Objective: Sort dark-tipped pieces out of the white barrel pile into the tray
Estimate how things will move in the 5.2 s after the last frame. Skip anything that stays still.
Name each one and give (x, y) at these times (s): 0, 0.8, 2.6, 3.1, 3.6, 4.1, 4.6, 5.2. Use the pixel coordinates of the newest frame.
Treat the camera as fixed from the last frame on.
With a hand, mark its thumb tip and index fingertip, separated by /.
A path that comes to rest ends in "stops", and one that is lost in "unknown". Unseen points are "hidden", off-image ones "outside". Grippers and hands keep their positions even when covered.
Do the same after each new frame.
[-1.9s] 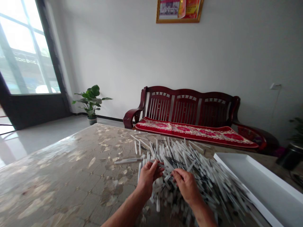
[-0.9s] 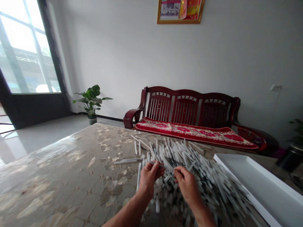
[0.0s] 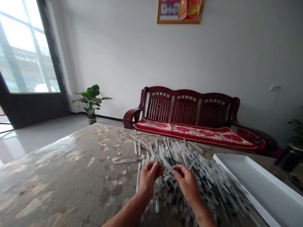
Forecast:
translucent white pen barrel: (159, 165) (157, 164) (142, 168) hidden hidden hidden hidden hidden
translucent white pen barrel: hidden hidden hidden (158, 167) (165, 175) (155, 167) (157, 167) (154, 164)
left hand: (160, 161)/(158, 163) (158, 160)/(156, 164) (139, 177)/(142, 166) (154, 174)/(159, 175) (167, 179)/(167, 185) (151, 160)/(150, 159) (153, 160)/(150, 161) (157, 160)/(153, 162)
right hand: (173, 169)/(172, 170) (176, 169)/(173, 168) (180, 169)/(178, 167) (175, 168)/(171, 165) (171, 170)/(169, 176) (177, 170)/(173, 172) (170, 170)/(170, 182) (174, 168)/(172, 174)

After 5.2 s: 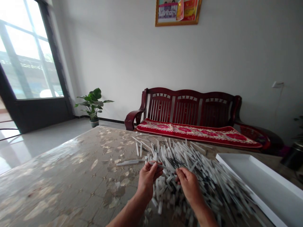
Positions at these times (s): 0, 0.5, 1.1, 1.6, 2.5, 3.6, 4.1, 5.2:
translucent white pen barrel: (157, 165) (156, 164) (158, 161) (153, 160) (146, 152) hidden hidden hidden
translucent white pen barrel: hidden hidden hidden hidden hidden (153, 167) (160, 167) (159, 167)
left hand: (159, 161)/(156, 163) (159, 161)/(156, 163) (162, 160)/(159, 162) (157, 157)/(155, 160) (148, 157)/(147, 151) (156, 163)/(153, 165) (163, 165)/(159, 165) (162, 166)/(159, 166)
right hand: (177, 169)/(174, 175) (177, 169)/(175, 169) (180, 167)/(177, 171) (179, 173)/(178, 170) (195, 167)/(195, 165) (177, 170)/(174, 172) (173, 170)/(172, 183) (176, 169)/(173, 173)

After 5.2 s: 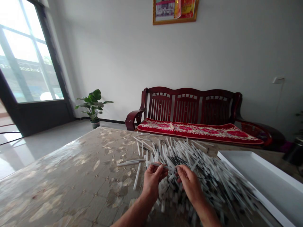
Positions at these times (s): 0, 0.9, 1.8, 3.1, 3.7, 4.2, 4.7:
translucent white pen barrel: (160, 166) (159, 165) (158, 165) (159, 158) (152, 150) hidden hidden
left hand: (164, 165)/(161, 165) (164, 165)/(161, 166) (166, 165)/(163, 168) (165, 162)/(165, 162) (155, 157)/(155, 164) (156, 167)/(156, 160) (190, 226)/(184, 187)
right hand: (178, 168)/(175, 172) (178, 166)/(175, 173) (178, 167)/(175, 172) (176, 171)/(174, 174) (176, 170)/(171, 168) (170, 181)/(168, 179) (186, 184)/(181, 184)

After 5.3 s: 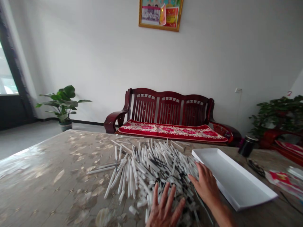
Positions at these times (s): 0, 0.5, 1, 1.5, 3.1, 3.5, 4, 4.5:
translucent white pen barrel: hidden hidden hidden hidden hidden (160, 184) (152, 177) (153, 175)
left hand: (177, 212)/(185, 201) (186, 212)/(192, 204) (188, 219)/(192, 213) (203, 226)/(205, 217) (171, 196)/(174, 200) (163, 188)/(167, 193) (158, 174)/(160, 177) (158, 174)/(158, 175)
right hand: (190, 174)/(194, 163) (184, 173)/(186, 161) (174, 166)/(174, 155) (196, 170)/(194, 163) (195, 170)/(195, 172) (199, 173)/(199, 178) (172, 184)/(170, 186) (171, 178)/(171, 187)

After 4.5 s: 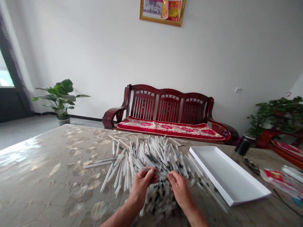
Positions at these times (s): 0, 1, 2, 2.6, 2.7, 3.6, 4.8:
translucent white pen barrel: (150, 170) (153, 170) (149, 171) (139, 164) (144, 166) (116, 151) hidden
left hand: (154, 170)/(154, 171) (154, 168)/(154, 168) (151, 164)/(150, 172) (136, 155)/(137, 160) (142, 158)/(143, 163) (122, 154)/(121, 150) (165, 204)/(162, 177)
right hand: (168, 173)/(167, 182) (168, 173)/(164, 176) (167, 178)/(165, 175) (167, 175)/(165, 169) (165, 177)/(162, 172) (175, 169)/(173, 164) (216, 193)/(209, 188)

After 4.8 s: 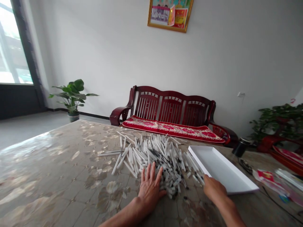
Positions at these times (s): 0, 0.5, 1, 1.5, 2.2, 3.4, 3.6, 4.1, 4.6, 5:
translucent white pen barrel: hidden hidden hidden hidden (149, 149) (147, 150) (147, 150) (155, 151) (159, 154) (154, 153)
left hand: (164, 190)/(163, 168) (171, 206)/(168, 170) (174, 194)/(170, 165) (169, 172)/(167, 160) (149, 146)/(148, 149) (147, 149)/(147, 150) (148, 149)/(147, 150) (156, 149)/(154, 152) (159, 151)/(159, 154) (154, 150)/(153, 152)
right hand: (209, 185)/(204, 181) (182, 181)/(179, 174) (174, 174)/(169, 171) (175, 163)/(170, 159) (169, 156)/(163, 153) (177, 155)/(173, 154) (175, 155)/(172, 155) (169, 156)/(167, 154) (168, 156)/(165, 156) (166, 162)/(160, 164)

